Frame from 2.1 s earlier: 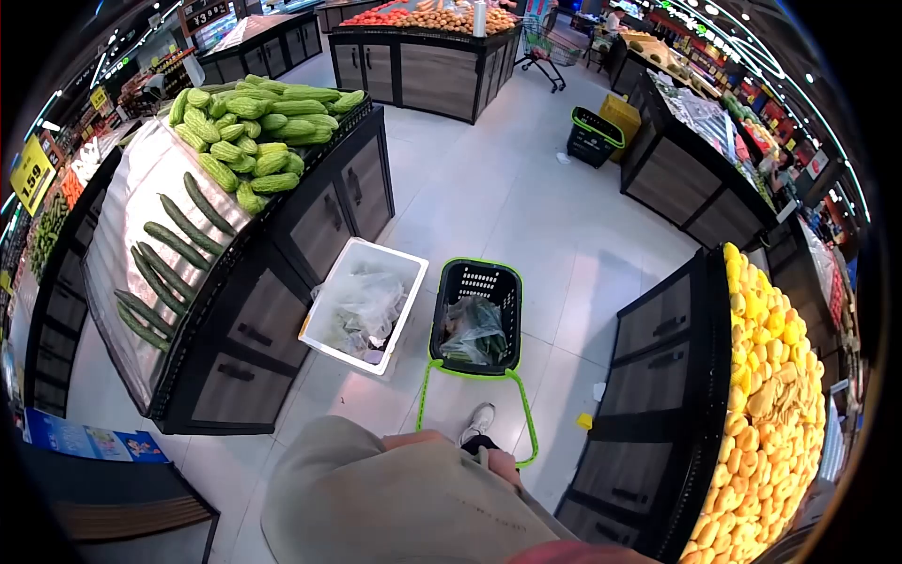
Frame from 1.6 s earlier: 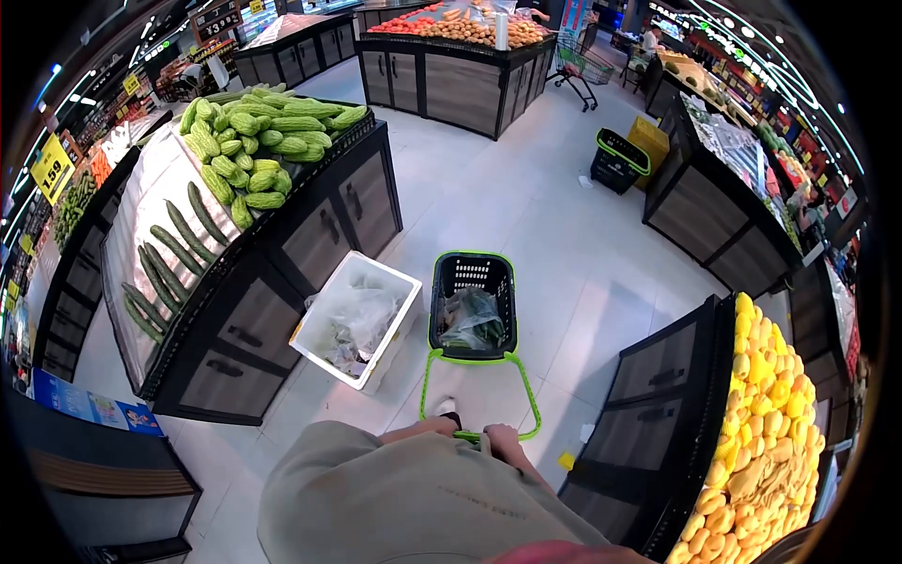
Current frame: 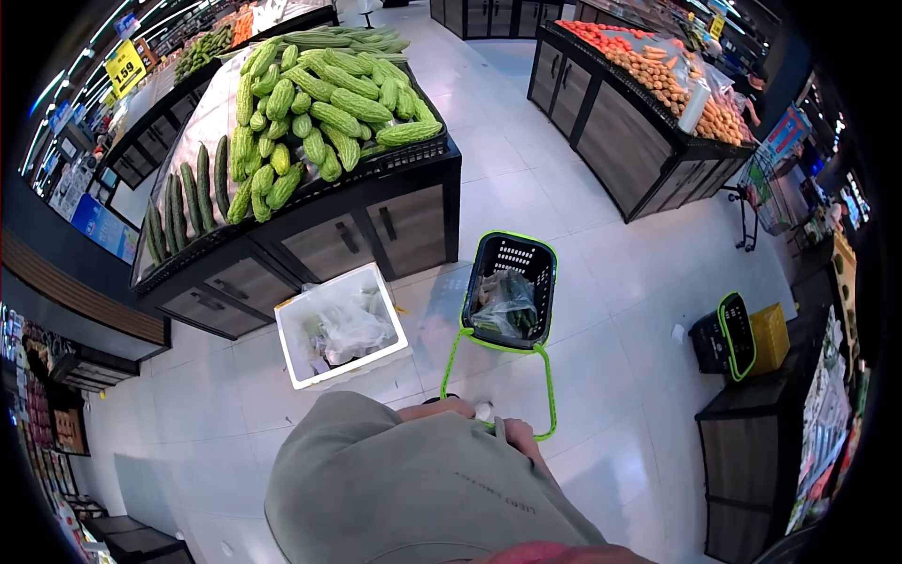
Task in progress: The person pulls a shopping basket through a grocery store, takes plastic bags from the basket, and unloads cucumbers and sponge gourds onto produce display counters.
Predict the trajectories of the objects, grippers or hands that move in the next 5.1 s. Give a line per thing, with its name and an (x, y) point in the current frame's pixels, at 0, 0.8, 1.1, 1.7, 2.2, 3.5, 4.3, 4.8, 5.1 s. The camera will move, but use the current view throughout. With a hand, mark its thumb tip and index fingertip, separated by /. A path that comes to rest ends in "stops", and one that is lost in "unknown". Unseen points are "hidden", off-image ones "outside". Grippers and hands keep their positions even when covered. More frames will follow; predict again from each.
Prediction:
black shopping basket with green handle: (509, 290) (532, 219) (532, 197) (541, 169) (529, 163) (475, 112) (459, 105) (444, 91) (441, 88)
clear plastic bag of cucumbers: (506, 303) (532, 228) (533, 206) (543, 177) (534, 170) (478, 117) (462, 109) (447, 95) (444, 91)
left hand: (469, 427)/(474, 422) (564, 336)/(560, 334) (564, 304)/(557, 307) (581, 258)/(576, 260) (575, 237)/(572, 238) (508, 162)/(506, 167) (503, 137)/(502, 140) (497, 117)/(497, 123) (490, 102)/(488, 109)
right hand: (498, 429)/(503, 428) (587, 335)/(585, 333) (581, 306)/(580, 308) (598, 251)/(596, 254) (591, 236)/(589, 239) (524, 155)/(522, 160) (518, 136)/(519, 140) (504, 106)/(506, 110) (497, 106)/(500, 111)

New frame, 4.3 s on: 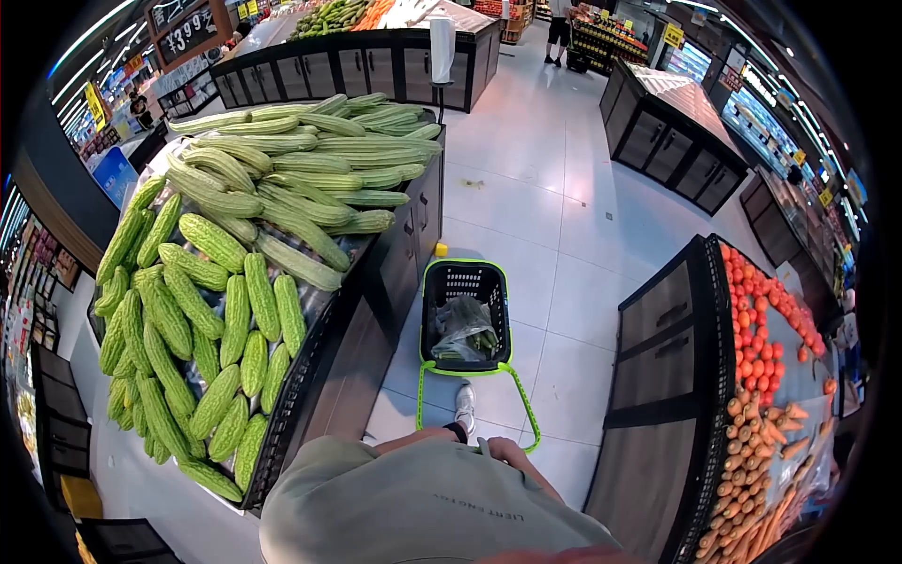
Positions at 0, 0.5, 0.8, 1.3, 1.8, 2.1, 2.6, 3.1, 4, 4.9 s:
black shopping basket with green handle: (465, 316) (471, 265) (476, 251) (481, 239) (473, 230) (476, 219) (487, 192) (489, 169) (469, 140) (435, 123)
clear plastic bag of cucumbers: (464, 329) (472, 271) (480, 252) (488, 237) (474, 228) (476, 219) (490, 189) (495, 167) (477, 136) (442, 119)
left hand: (454, 448)/(459, 441) (493, 393)/(491, 393) (504, 360)/(499, 359) (491, 350)/(487, 348) (455, 334)/(453, 333) (456, 320)/(455, 318) (499, 273)/(496, 276) (523, 242)/(522, 244) unknown
right hand: (484, 454)/(487, 451) (521, 381)/(524, 381) (524, 357)/(526, 360) (515, 344)/(511, 349) (479, 336)/(478, 339) (483, 317)/(483, 320) (521, 266)/(522, 271) (549, 228)/(547, 229) (546, 168)/(545, 170) (510, 121)/(508, 123)

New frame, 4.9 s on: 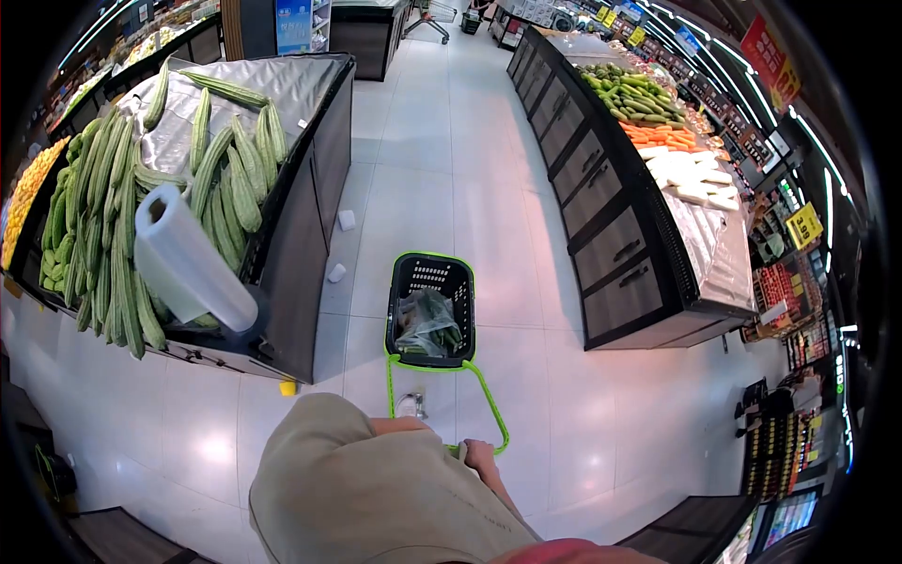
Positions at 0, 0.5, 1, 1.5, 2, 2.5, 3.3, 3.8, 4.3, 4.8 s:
black shopping basket with green handle: (431, 310) (433, 246) (438, 195) (433, 167) (424, 133) (416, 135) (410, 175) stops
clear plastic bag of cucumbers: (427, 321) (429, 266) (433, 219) (428, 190) (421, 160) (418, 168) (417, 201) (416, 208) stops
right hand: (459, 453)/(463, 448) (479, 392)/(476, 386) (495, 311)/(494, 309) (493, 255)/(488, 256) (481, 187)/(480, 187) (457, 142)/(458, 138) (431, 172)/(430, 172) (438, 208)/(438, 202) (438, 214)/(436, 206) (437, 208)/(440, 210)

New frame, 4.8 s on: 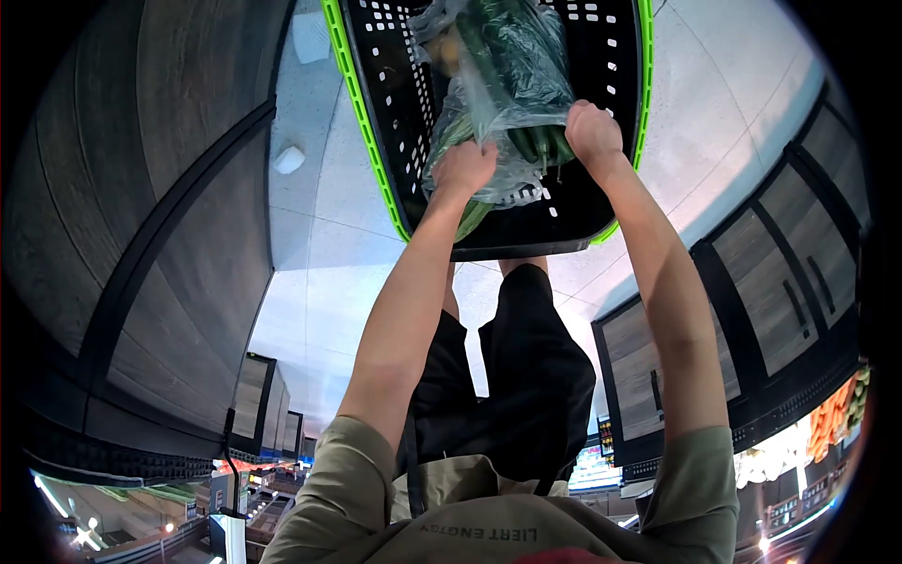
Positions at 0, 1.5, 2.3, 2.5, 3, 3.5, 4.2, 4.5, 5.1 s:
clear plastic bag of cucumbers: (514, 73) outside hidden hidden hidden hidden hidden hidden hidden
left hand: (488, 145)/(472, 155) outside unknown

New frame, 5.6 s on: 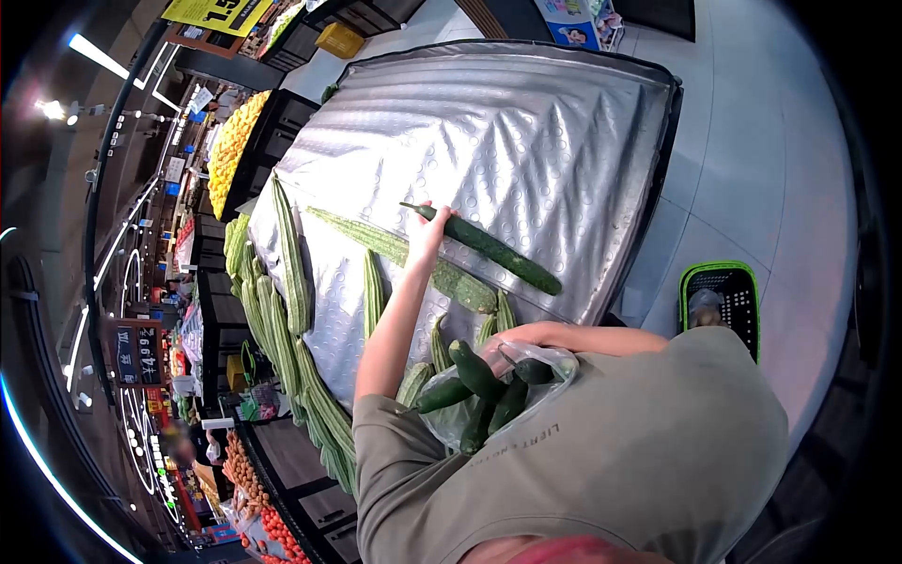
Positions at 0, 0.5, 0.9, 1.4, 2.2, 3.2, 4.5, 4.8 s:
clear plastic bag of cucumbers: (490, 392) (500, 390) (505, 387) (528, 391) (523, 408) (522, 408) (515, 393) (525, 391)
dark green cucumber with curved stem: (493, 248) (528, 271) stops
dark green bumpy cucumber: (443, 395) (449, 389) (455, 375) (452, 382) (340, 401) (514, 242) (539, 246) (539, 246)
curved cucumber with pale scars: (475, 369) (482, 368) (491, 351) (513, 351) (496, 370) (486, 372) (399, 365) (340, 360)
slender dark green cucumber: (476, 424) (479, 419) (480, 410) (499, 424) (495, 445) (497, 440) stops
left hand: (445, 207)/(429, 201) (474, 231)/(463, 209) (406, 388)/(404, 341) (442, 394)/(432, 373) (216, 410)/(214, 396) (447, 195)/(447, 197) (355, 360)/(363, 329) (225, 358)/(229, 335)
right hand: (491, 372)/(481, 376) (493, 366)/(482, 373) (489, 364)/(481, 366) (482, 360)/(469, 361) (511, 397)/(483, 400) (521, 396)/(492, 401) (502, 384)/(477, 386) (499, 390)/(479, 397)

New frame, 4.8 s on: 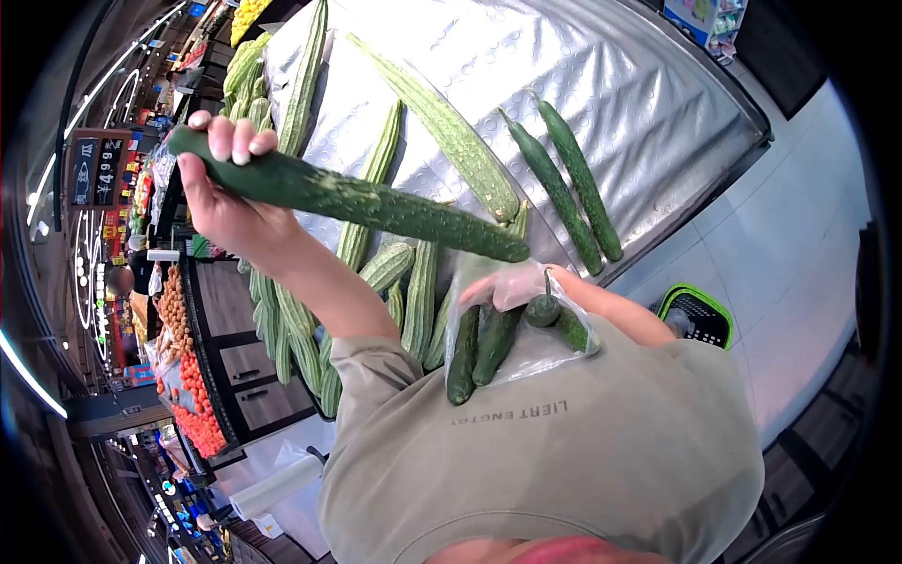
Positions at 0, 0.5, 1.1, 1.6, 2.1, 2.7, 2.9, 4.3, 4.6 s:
curved cucumber with pale scars: (352, 200) (584, 133) (601, 175) (623, 154) stops
slender dark green cucumber: (464, 355) (463, 358) (464, 353) (466, 356) (464, 372) (422, 302) (431, 267) (592, 145) (609, 170)
left hand: (178, 162)/(196, 129) (551, 42)/(554, 42) (579, 110)/(570, 91) (504, 168)/(520, 154) (442, 415)/(473, 385) (411, 307)/(417, 285) (435, 277)/(427, 252) (575, 88)/(550, 76) (538, 108)/(547, 101)
right hand: (488, 309)/(462, 307) (486, 311)/(463, 311) (492, 309)/(467, 314) (482, 299)/(460, 301) (475, 287)/(464, 301) (464, 279)/(452, 289) (465, 276)/(450, 282) (496, 319)/(471, 320) (520, 337)/(495, 337)

